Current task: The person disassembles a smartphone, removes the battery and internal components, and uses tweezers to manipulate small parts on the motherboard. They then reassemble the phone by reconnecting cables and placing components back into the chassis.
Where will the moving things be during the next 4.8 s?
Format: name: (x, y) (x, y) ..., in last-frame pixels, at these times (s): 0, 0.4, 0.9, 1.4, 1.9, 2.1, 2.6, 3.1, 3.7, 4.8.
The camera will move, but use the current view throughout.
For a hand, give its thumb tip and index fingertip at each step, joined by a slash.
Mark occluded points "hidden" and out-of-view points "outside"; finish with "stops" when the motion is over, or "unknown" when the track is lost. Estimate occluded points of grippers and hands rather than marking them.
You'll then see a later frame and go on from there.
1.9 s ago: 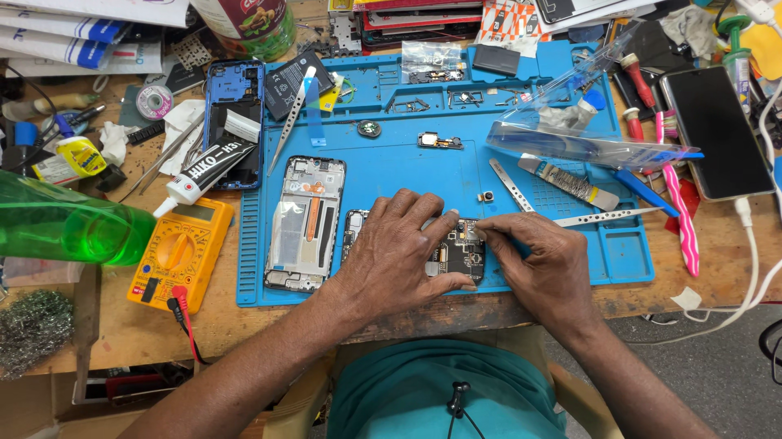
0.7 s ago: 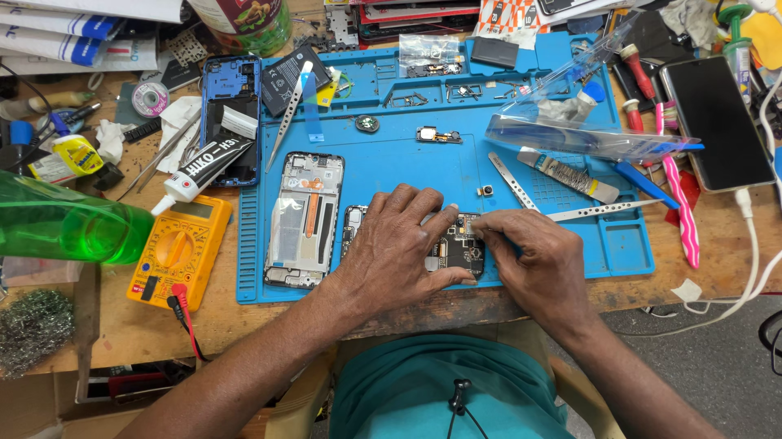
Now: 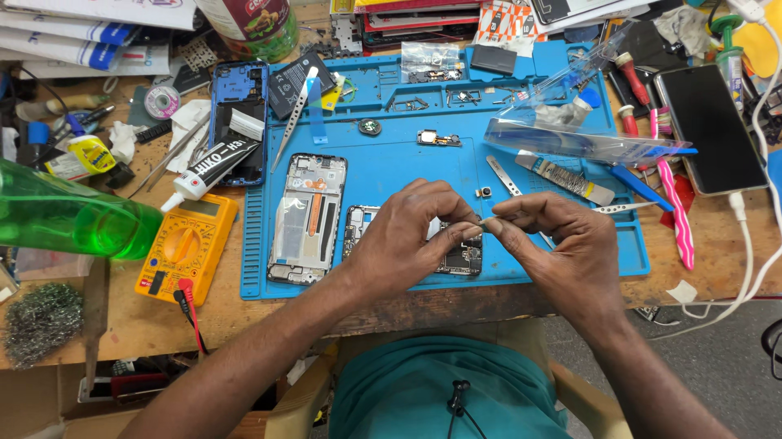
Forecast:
left hand: (479, 239)/(469, 231) (471, 244)/(462, 214) (454, 281)/(454, 215) (456, 282)/(454, 216) stops
right hand: (495, 230)/(501, 214) (501, 224)/(497, 214) (492, 234)/(485, 220) stops

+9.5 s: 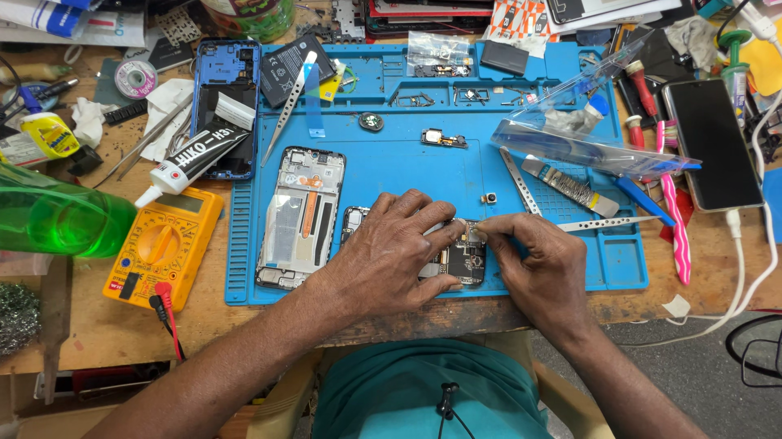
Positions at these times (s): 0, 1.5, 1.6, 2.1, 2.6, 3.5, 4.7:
left hand: (454, 289)/(457, 225) (454, 288)/(457, 225) (453, 287)/(458, 224) (449, 289)/(455, 232) (453, 289)/(457, 223) (452, 288)/(455, 224) (439, 281)/(438, 209)
right hand: (487, 236)/(486, 229) (490, 234)/(489, 226) (491, 237)/(488, 228) (489, 239)/(483, 229) (490, 243)/(485, 233) (495, 237)/(492, 228) (565, 245)/(562, 221)

